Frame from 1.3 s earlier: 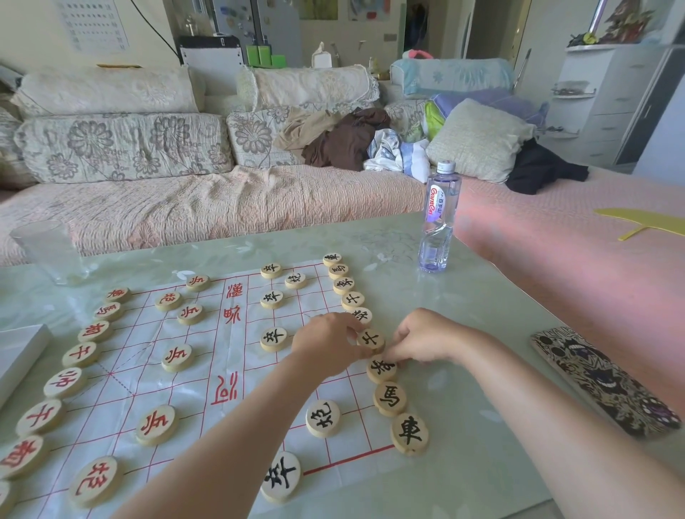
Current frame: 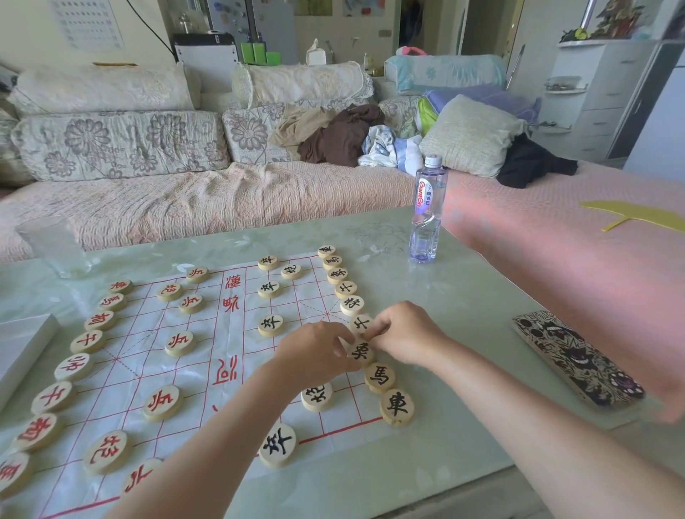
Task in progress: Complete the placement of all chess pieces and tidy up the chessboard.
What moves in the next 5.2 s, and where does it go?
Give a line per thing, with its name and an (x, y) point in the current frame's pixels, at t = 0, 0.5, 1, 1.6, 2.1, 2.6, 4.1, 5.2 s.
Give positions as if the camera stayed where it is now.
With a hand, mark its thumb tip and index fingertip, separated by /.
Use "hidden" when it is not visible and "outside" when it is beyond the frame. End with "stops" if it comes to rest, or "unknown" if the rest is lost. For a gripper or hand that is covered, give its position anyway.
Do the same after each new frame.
left hand: (363, 359)/(354, 340) (343, 366)/(349, 339) (365, 352)/(359, 339) (379, 352)/(359, 337) (368, 371)/(367, 361) (381, 378)/(386, 355) (392, 417)/(391, 381) (400, 416)/(386, 389)
right hand: (369, 341)/(363, 339) (354, 343)/(347, 345) (371, 347)/(367, 335) (377, 354)/(371, 335) (368, 390)/(403, 370) (373, 394)/(384, 371) (407, 437)/(403, 396) (398, 430)/(399, 397)

